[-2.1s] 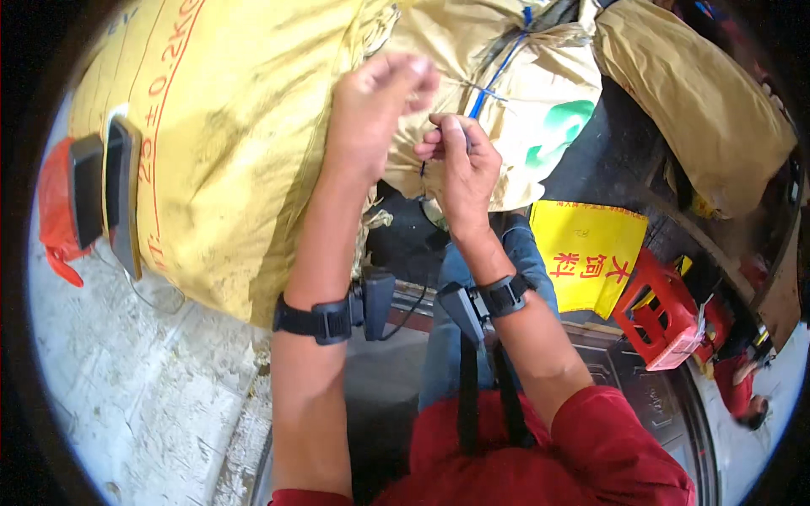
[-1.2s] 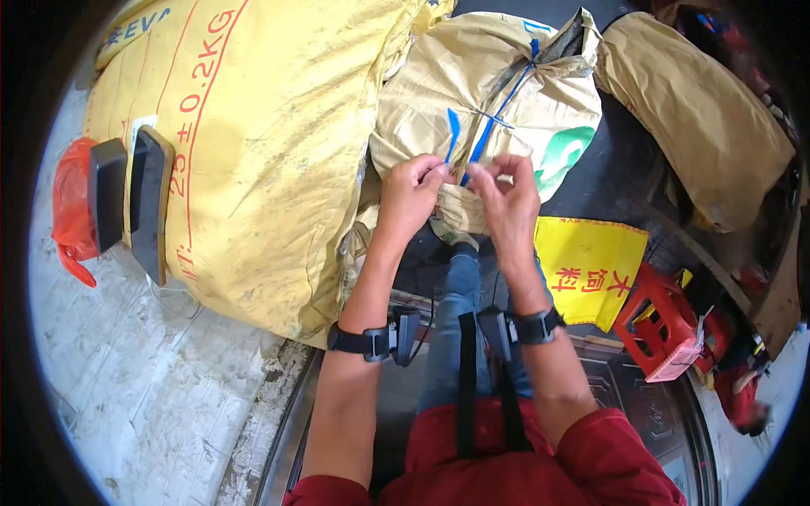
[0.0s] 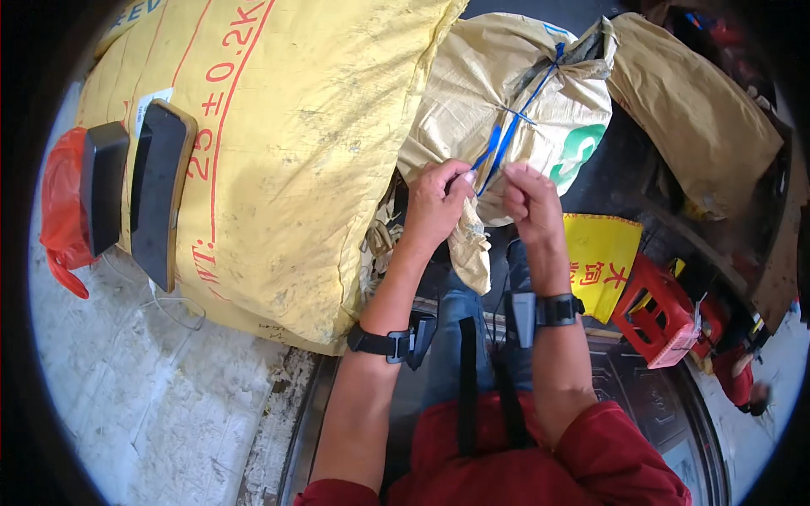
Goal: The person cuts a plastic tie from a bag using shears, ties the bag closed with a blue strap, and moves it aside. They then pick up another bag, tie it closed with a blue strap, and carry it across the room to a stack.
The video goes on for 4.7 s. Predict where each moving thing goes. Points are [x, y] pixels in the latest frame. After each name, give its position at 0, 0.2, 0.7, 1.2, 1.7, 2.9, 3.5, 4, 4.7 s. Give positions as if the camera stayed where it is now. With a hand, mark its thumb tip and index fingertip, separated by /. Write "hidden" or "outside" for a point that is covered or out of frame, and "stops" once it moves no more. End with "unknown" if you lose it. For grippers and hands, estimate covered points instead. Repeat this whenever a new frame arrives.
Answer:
beige sack with green logo: [509, 114] [507, 116] [508, 114] [519, 105] [523, 104] [514, 112] [527, 112] [523, 107] [514, 117]
left hand: [468, 178]/[468, 174] [471, 179]/[471, 171] [475, 171]/[471, 168] [469, 179]/[470, 174] [477, 179]/[478, 167] [452, 172]/[452, 156] [452, 173]/[453, 164] [456, 175]/[453, 175] [468, 253]/[463, 243]
right hand: [508, 171]/[504, 178] [498, 175]/[493, 175] [508, 163]/[504, 168] [490, 189]/[496, 188] [483, 192]/[483, 184] [474, 182]/[483, 177] [510, 169]/[511, 151] [475, 191]/[477, 184] [428, 206]/[428, 204]

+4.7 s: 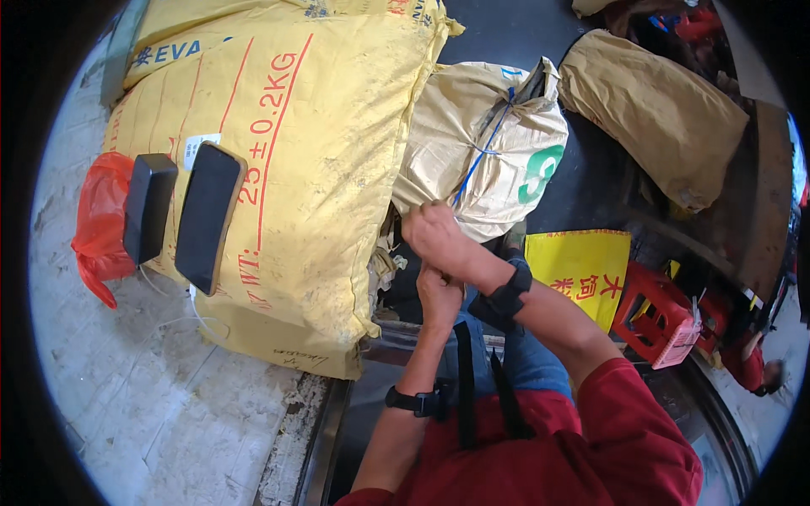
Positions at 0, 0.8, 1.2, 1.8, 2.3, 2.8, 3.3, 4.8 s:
blue plastic strap: [468, 177] [473, 172] [481, 157] [470, 173] [468, 168] [472, 175] [477, 167] [462, 173]
left hand: [459, 268]/[454, 259] [460, 196]/[452, 193] [445, 198]/[446, 200] [444, 193]/[445, 194] [451, 199]/[453, 201] [454, 203]/[455, 197] [447, 204]/[442, 187] [418, 324]/[416, 320]
right hand: [422, 230]/[421, 229] [481, 211]/[480, 204] [460, 183]/[462, 177] [471, 196]/[460, 202] [465, 197]/[454, 185] [460, 215]/[462, 214] [462, 203]/[457, 193] [564, 288]/[563, 278]

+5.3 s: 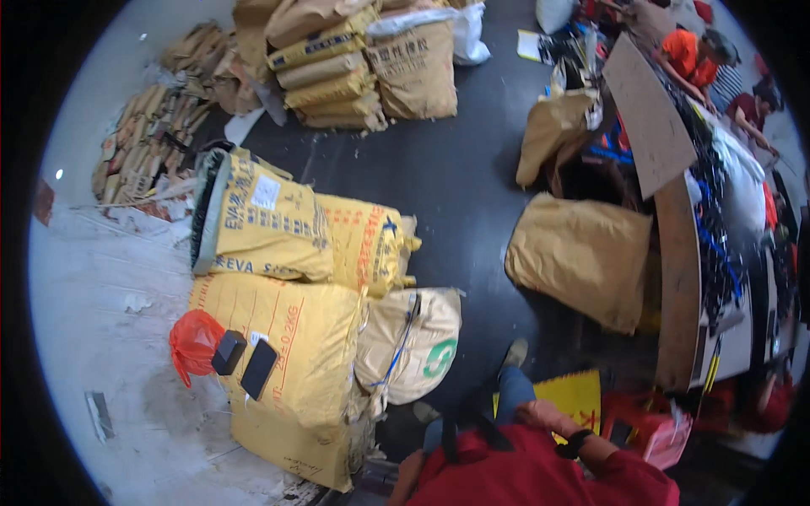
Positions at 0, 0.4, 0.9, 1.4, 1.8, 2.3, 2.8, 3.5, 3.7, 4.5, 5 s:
empty brown paper sack: hidden [261, 14] [261, 14] [261, 14] [261, 14] [261, 14] [261, 14] [248, 29] [238, 54] [243, 78] [201, 87]
left hand: [425, 457]/[423, 455] [464, 393]/[462, 391] [447, 292]/[444, 294] [406, 167]/[403, 172] [390, 148]/[388, 157] [327, 157]/[327, 165] [263, 110]/[263, 115] [258, 90]/[254, 94] [256, 71]/[254, 75] [251, 107]/[248, 113] [199, 124]/[201, 127]
right hand: [519, 415]/[518, 410] [572, 317]/[571, 312] [536, 225]/[536, 224] [546, 193]/[552, 195] [474, 96]/[477, 97] [315, 39]/[313, 45] [278, 13]/[281, 19] [278, 21]/[281, 23] [264, 37]/[280, 28] [256, 93]/[260, 93] [218, 73]/[220, 77]

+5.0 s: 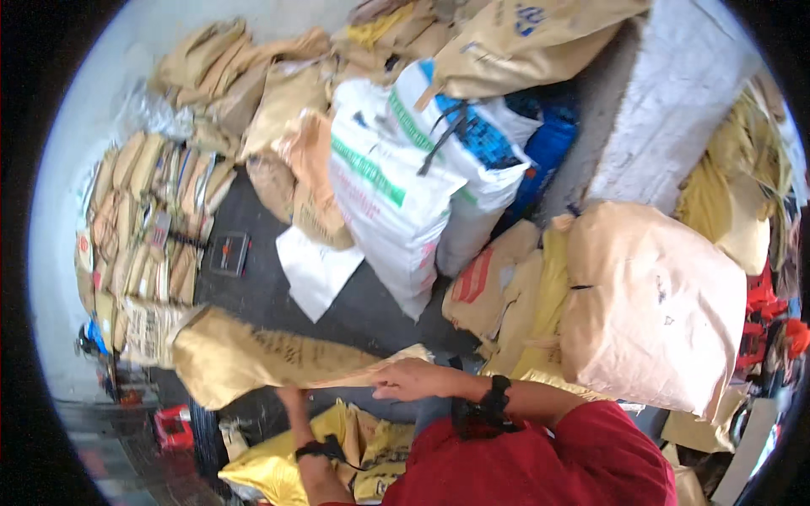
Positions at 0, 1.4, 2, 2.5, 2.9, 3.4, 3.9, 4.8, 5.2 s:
empty brown paper sack: [272, 358] [550, 22] hidden hidden hidden [547, 36] stops
left hand: [279, 384]/[280, 381] [471, 72]/[473, 44] [649, 362]/[681, 339] [642, 351]/[678, 325] [621, 348]/[660, 326] [656, 419]/[653, 405] [683, 388]/[671, 377] [702, 315]/[708, 274] [719, 272]/[713, 249]
right hand: [372, 409]/[366, 395] [587, 431]/[580, 426] outside/[573, 503] [644, 487]/[641, 481] [682, 450]/[677, 445] [689, 468]/[684, 464] [689, 464]/[688, 455] [687, 404]/[689, 398] [726, 388]/[723, 374]

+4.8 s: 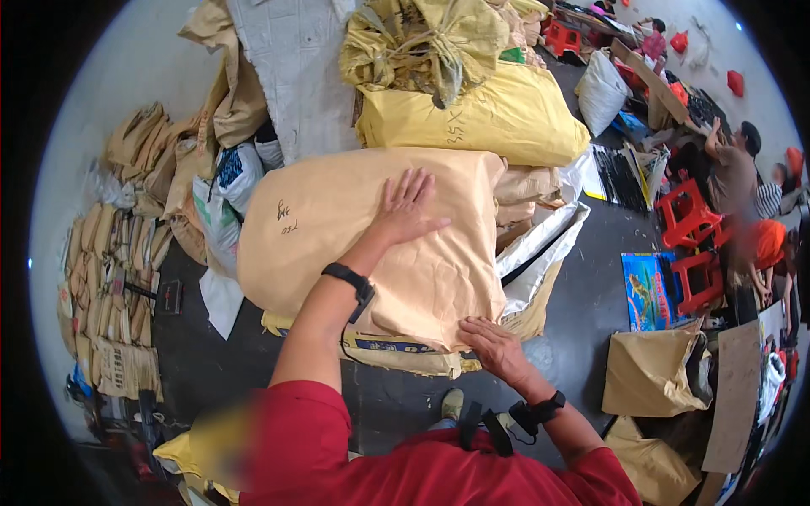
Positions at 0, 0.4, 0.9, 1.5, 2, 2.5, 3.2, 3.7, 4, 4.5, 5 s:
left hand: [443, 226]/[428, 178] [443, 168]/[440, 152] [454, 186]/[448, 161] [462, 186]/[453, 162] [456, 158]/[458, 136] [423, 110]/[421, 87] [416, 122]/[410, 114] [554, 328]/[555, 320] [560, 424]/[561, 418] [638, 421]/[634, 417] [624, 469]/[621, 468]
right hand: [477, 347]/[466, 336] [500, 308]/[492, 289] [456, 170]/[457, 157] [460, 172]/[460, 155] [451, 307]/[454, 262] [438, 302]/[451, 258] [464, 362]/[470, 341] [525, 498]/[525, 494] outside outside outside

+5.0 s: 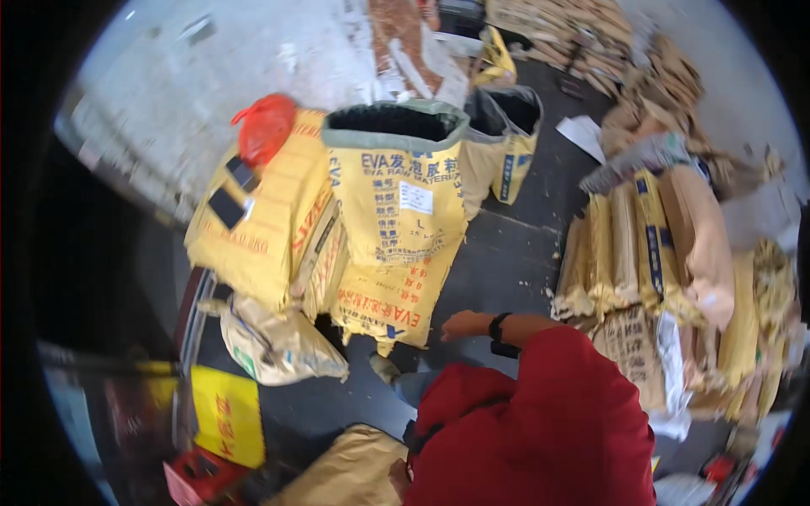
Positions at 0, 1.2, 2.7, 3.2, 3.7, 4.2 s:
beige sack with green logo: [276, 342] [276, 342] [268, 338] [268, 339] [267, 342] [288, 391]
blue plastic strap: [250, 328] [250, 328] [250, 328] [250, 328] [244, 334] [255, 406]
left hand: [405, 467]/[403, 463] [224, 333]/[221, 330] [235, 328]/[241, 317] [233, 300]/[245, 301] [224, 297]/[225, 316] [232, 376]/[225, 391]
right hand: [439, 343]/[448, 337] [354, 422]/[368, 423] [262, 365]/[259, 342] [258, 349]/[260, 330] [275, 346]/[269, 348] [301, 422]/[291, 426]

